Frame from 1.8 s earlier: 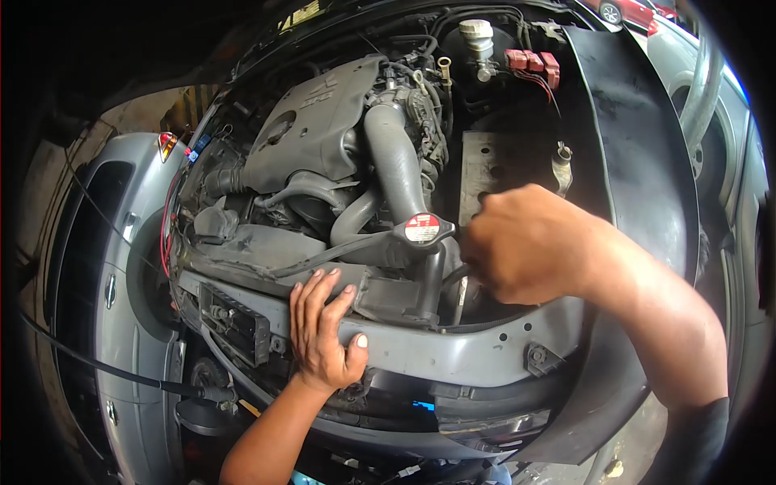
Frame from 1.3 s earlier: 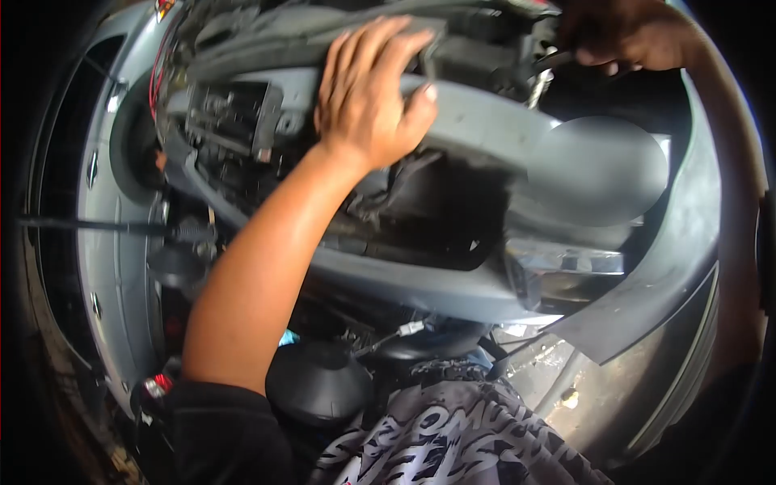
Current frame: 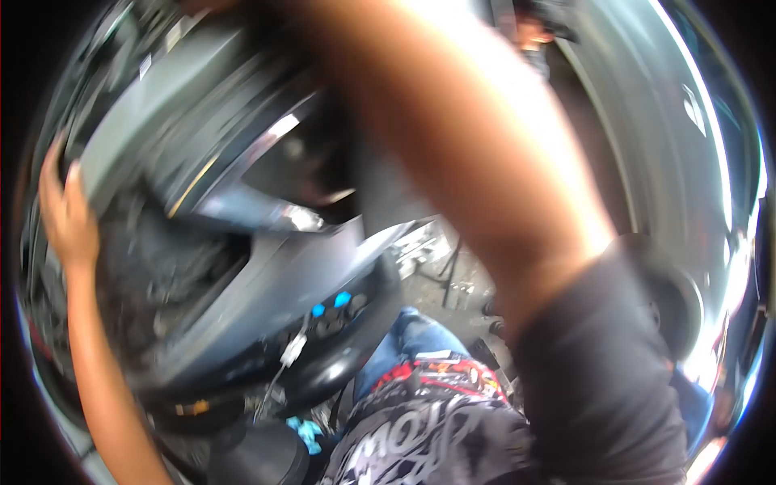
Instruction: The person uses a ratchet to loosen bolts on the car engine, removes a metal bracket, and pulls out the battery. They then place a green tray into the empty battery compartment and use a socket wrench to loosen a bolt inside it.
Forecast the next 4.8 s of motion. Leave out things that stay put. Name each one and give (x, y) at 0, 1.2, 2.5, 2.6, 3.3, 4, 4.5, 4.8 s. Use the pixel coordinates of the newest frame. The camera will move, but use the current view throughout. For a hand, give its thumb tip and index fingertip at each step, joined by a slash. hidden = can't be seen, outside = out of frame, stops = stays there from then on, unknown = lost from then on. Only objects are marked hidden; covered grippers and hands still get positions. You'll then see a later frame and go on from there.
metal ratchet wrench: hidden hidden (129, 15) (149, 3) hidden hidden hidden hidden

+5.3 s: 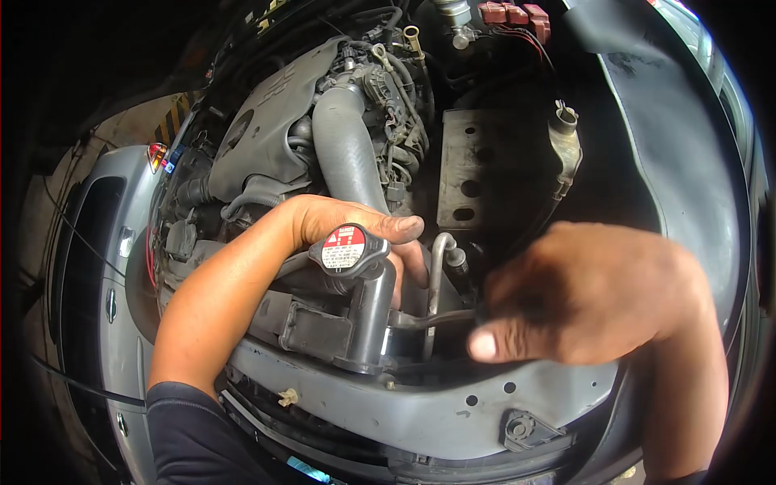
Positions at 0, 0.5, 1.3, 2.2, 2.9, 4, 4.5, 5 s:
metal ratchet wrench: (456, 316) (425, 327) (452, 318) (430, 348) (429, 338) (449, 376) (442, 356) (446, 361)
left hand: (423, 220)/(416, 285) (422, 227)/(417, 270) (423, 239)/(414, 282) (421, 246)/(419, 285) (416, 251)/(411, 280) stops
right hand: (488, 352)/(530, 341) (451, 354)/(477, 376) (489, 351)/(522, 321) (475, 375)/(473, 348) (467, 396)/(460, 340) (482, 339)/(463, 355) (459, 373)/(488, 321) (461, 396)/(470, 359)

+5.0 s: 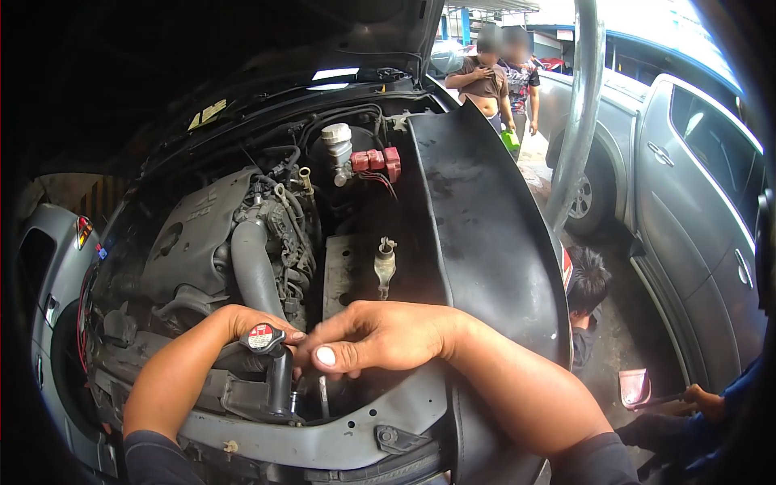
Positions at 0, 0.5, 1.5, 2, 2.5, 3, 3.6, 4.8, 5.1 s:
metal ratchet wrench: (315, 372) (319, 386) (319, 375) (325, 386) (328, 376) (316, 388) (329, 383) (302, 375) (307, 372)
right hand: (316, 372)/(334, 382) (329, 384)/(354, 380) (314, 364)/(327, 374) (319, 373)/(348, 367) (307, 370)/(334, 379) (322, 387)/(354, 381) (330, 396)/(360, 380) (311, 372)/(332, 382) (320, 378)/(336, 385)

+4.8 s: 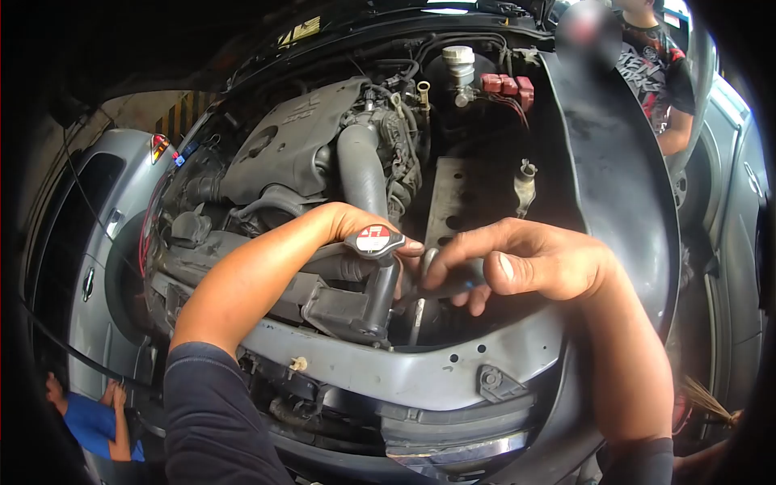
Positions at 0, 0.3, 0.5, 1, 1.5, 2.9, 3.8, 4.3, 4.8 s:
metal ratchet wrench: (434, 291) (443, 288) (447, 298) (454, 279) (452, 298) (442, 295) (445, 299) (439, 301) (448, 306)
right hand: (468, 286)/(455, 306) (475, 296)/(461, 310) (460, 318)/(483, 312) (498, 296)/(471, 313) (476, 318)/(487, 303) (461, 307)/(457, 294) (468, 280)/(455, 307) (459, 302)/(449, 305) (471, 287)/(467, 311)

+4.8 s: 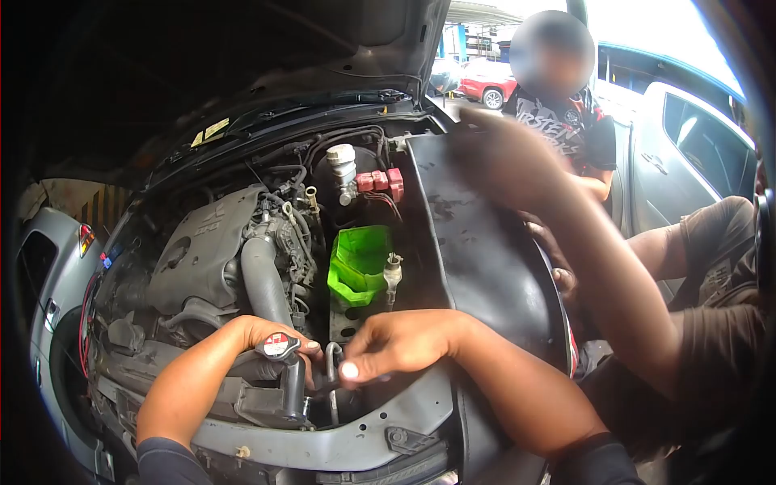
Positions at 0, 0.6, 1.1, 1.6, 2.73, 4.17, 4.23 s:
metal ratchet wrench: (332, 387) (342, 388) (353, 340) hidden hidden hidden hidden
left hand: (317, 352)/(321, 371) (321, 347)/(321, 369) (311, 351)/(304, 341) (302, 421)/(309, 409) (270, 399)/(282, 391) (295, 412)/(300, 397) (295, 410)/(300, 397)
right hand: (339, 371)/(354, 388) (372, 383)/(359, 371) (389, 332)/(382, 325) (412, 268)/(405, 246) (414, 271)/(407, 251) (410, 265)/(405, 258) (410, 268)/(404, 259)

